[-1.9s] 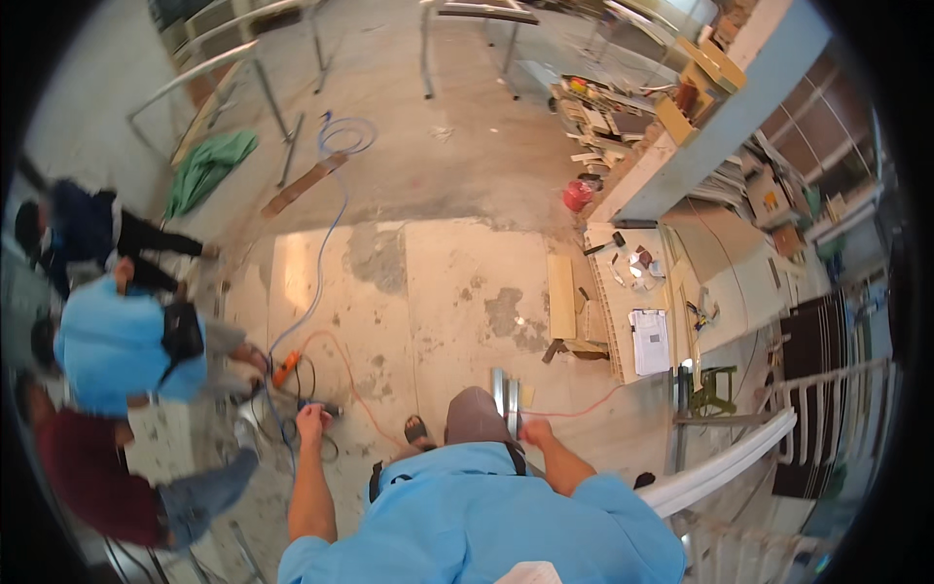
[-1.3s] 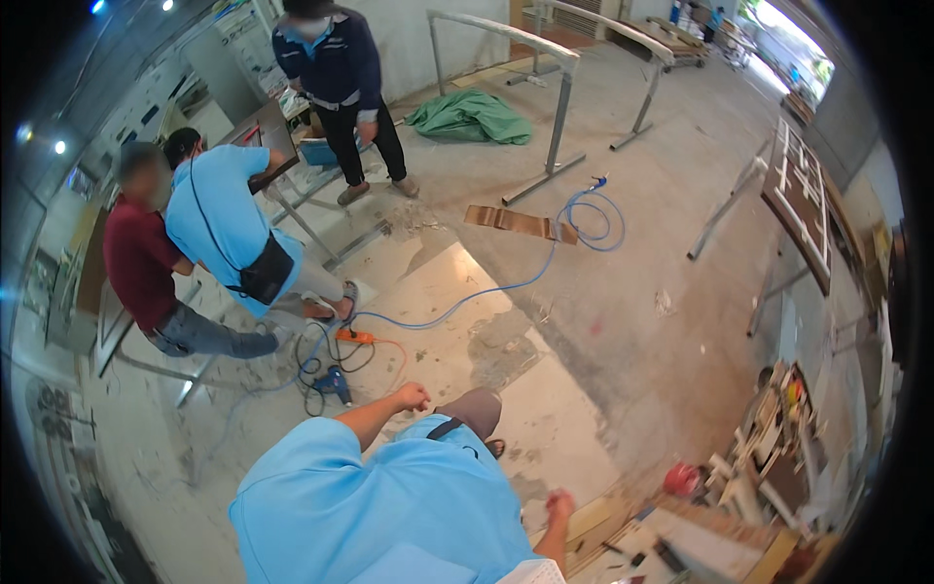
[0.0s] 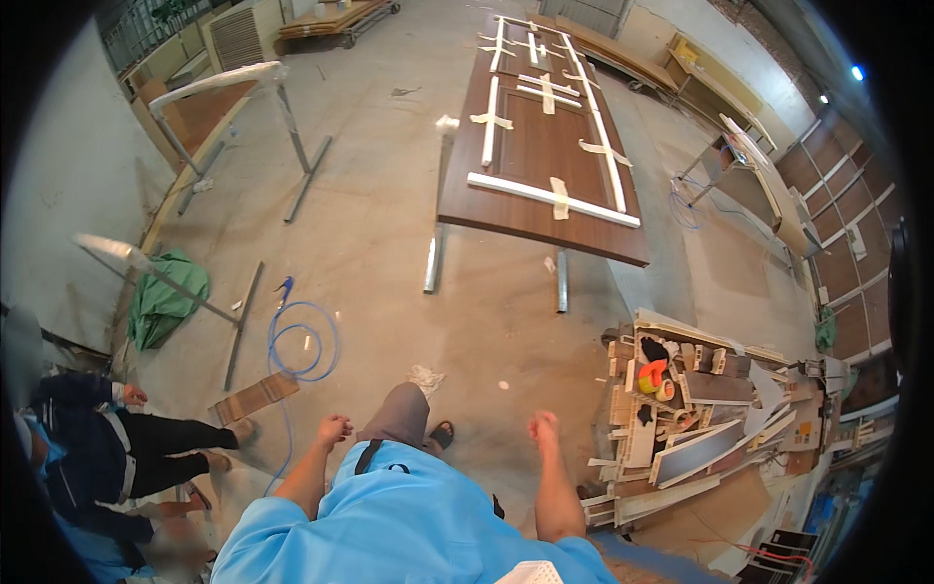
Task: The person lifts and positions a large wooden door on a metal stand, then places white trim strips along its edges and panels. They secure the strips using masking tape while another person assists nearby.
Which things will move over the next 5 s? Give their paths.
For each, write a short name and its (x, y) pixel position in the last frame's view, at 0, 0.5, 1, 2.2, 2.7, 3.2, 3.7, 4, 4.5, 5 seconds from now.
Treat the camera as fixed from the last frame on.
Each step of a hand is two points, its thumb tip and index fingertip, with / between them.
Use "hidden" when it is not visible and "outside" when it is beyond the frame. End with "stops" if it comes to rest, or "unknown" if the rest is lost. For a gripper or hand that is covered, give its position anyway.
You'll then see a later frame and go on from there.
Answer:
left hand: (344, 418)/(348, 419) (397, 239)/(398, 243) (428, 217)/(420, 230) (420, 213)/(416, 229) (420, 213)/(415, 230) (420, 213)/(416, 229) (412, 223)/(407, 236) (404, 235)/(418, 230) (414, 230)/(420, 235) (413, 233)/(420, 237)
right hand: (536, 413)/(534, 414) (565, 396)/(562, 398) (659, 285)/(652, 294) (638, 253)/(633, 272) (638, 255)/(633, 274) (638, 255)/(633, 274) (636, 255)/(631, 273) (636, 259)/(629, 277) (636, 262)/(630, 281) (636, 262)/(632, 285)

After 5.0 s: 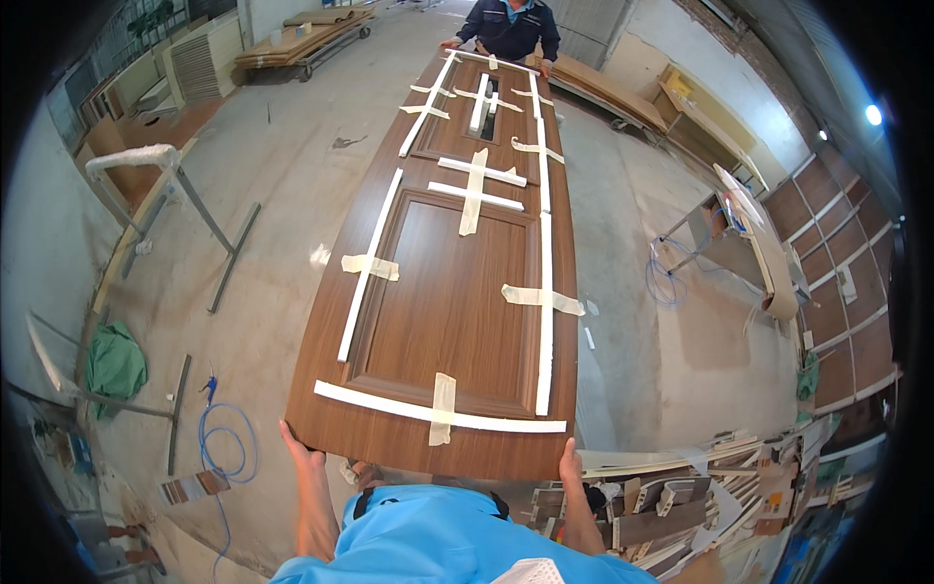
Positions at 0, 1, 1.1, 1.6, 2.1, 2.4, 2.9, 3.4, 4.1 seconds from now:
brown wooden panel door: (467, 215) (465, 253) (462, 254) (495, 314) outside hidden (600, 331) (587, 312) (590, 290)
left hand: (277, 421)/(295, 411) (128, 503)/(130, 466) (130, 516)/(123, 475) outside/(143, 558) outside unknown
right hand: (570, 437)/(564, 450) (450, 469)/(425, 474) (445, 469)/(420, 476) (508, 455)/(509, 439) outside unknown

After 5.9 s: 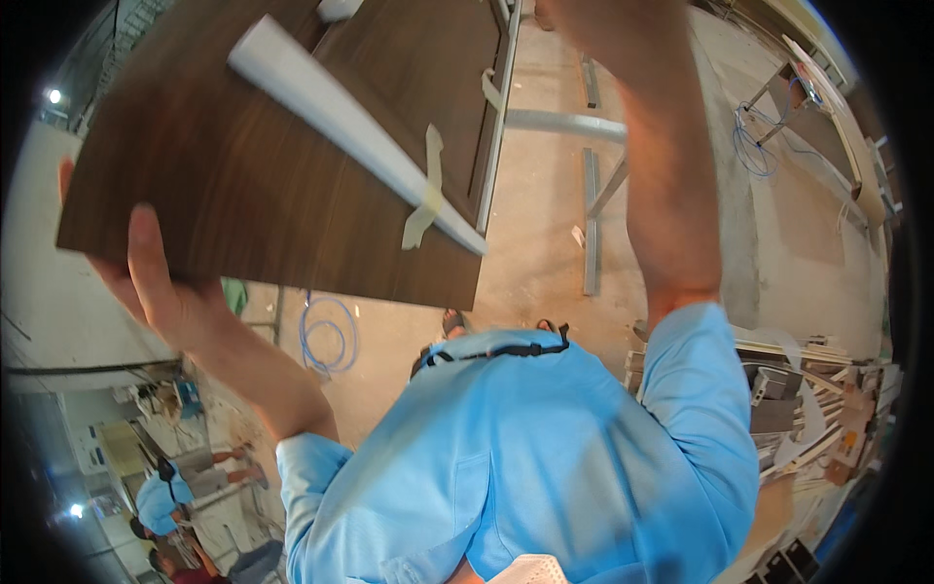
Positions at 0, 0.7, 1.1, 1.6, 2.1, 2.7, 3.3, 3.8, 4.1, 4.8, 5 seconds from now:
brown wooden panel door: (379, 88) outside (454, 2) (448, 2) (402, 60) (421, 13) (402, 30) (418, 21) (425, 18) outside outside
left hand: (139, 220)/(89, 175) (122, 238)/(80, 208) (119, 237)/(83, 212) (114, 243)/(87, 218) (101, 266)/(95, 252) (131, 245)/(95, 217) (103, 246)/(108, 244) (89, 230)/(100, 225) (90, 227)/(101, 218) (99, 235)/(119, 221) (100, 241)/(118, 229)
right hand: outside (449, 285)/(453, 288) (447, 284)/(453, 290) (448, 286)/(454, 287) (458, 283)/(465, 290) (462, 285)/(466, 290) (470, 280)/(453, 288) (478, 266)/(451, 274) (476, 267)/(448, 274) (483, 269)/(454, 278) (484, 263)/(452, 271)

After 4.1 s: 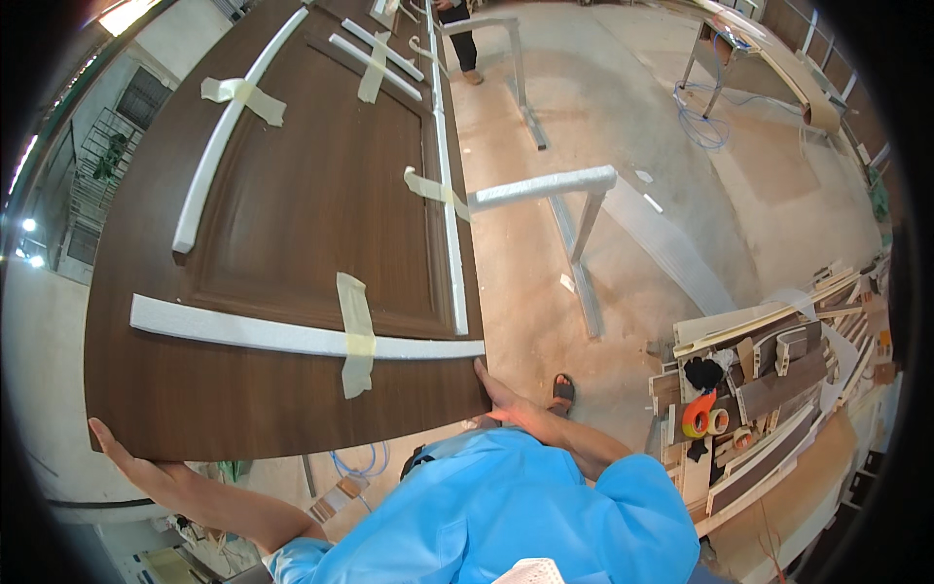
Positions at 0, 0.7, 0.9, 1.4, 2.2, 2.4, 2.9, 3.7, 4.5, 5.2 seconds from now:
brown wooden panel door: (347, 131) (347, 106) (347, 104) (313, 253) (360, 140) (353, 163) (321, 173) (47, 314) (286, 138) (455, 92)
left hand: (94, 424)/(101, 405) (106, 431)/(120, 409) (108, 435)/(121, 415) (92, 448)/(98, 425) (92, 442)/(101, 423) (96, 444)/(103, 418) (145, 439)/(110, 391) (214, 470)/(72, 402) (460, 340)/(472, 344) (477, 351)/(507, 351)
right hand: (476, 361)/(451, 374) (484, 357)/(459, 372) (483, 353)/(455, 368) (500, 351)/(470, 366) (500, 354)/(469, 368) (506, 349)/(477, 363) (512, 330)/(494, 361) (563, 163)/(550, 153) unknown

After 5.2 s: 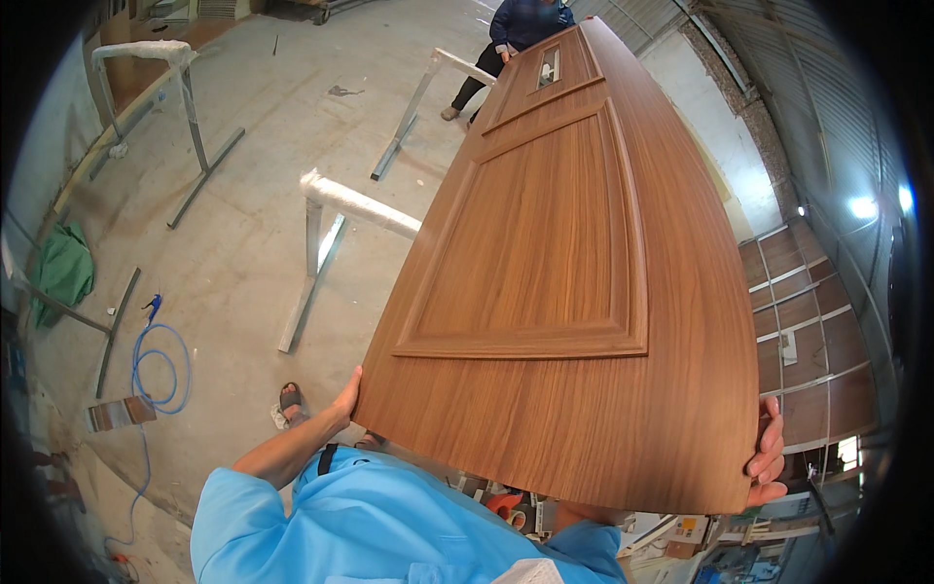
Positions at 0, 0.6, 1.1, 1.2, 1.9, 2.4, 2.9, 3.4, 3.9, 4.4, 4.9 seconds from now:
brown wooden panel door: (543, 190) (529, 186) (478, 193) (473, 194) (454, 205) (448, 214) (458, 204) stops
left hand: (359, 365)/(377, 378) (290, 327)/(297, 344) (226, 299)/(221, 322) (223, 304)/(216, 328) (222, 322)/(209, 344) (226, 330)/(214, 351) (238, 342)/(234, 353) (257, 356)/(235, 342) (241, 358)/(244, 361) (258, 347)/(245, 366) (260, 352)/(246, 360)
right hand: (779, 488)/(753, 482) (681, 448)/(690, 421) (524, 443)/(516, 427) (507, 446)/(497, 432) (472, 446)/(458, 435) (473, 448)/(458, 438) (500, 460)/(485, 452) (534, 394)/(527, 396) (525, 379)/(526, 388) stops

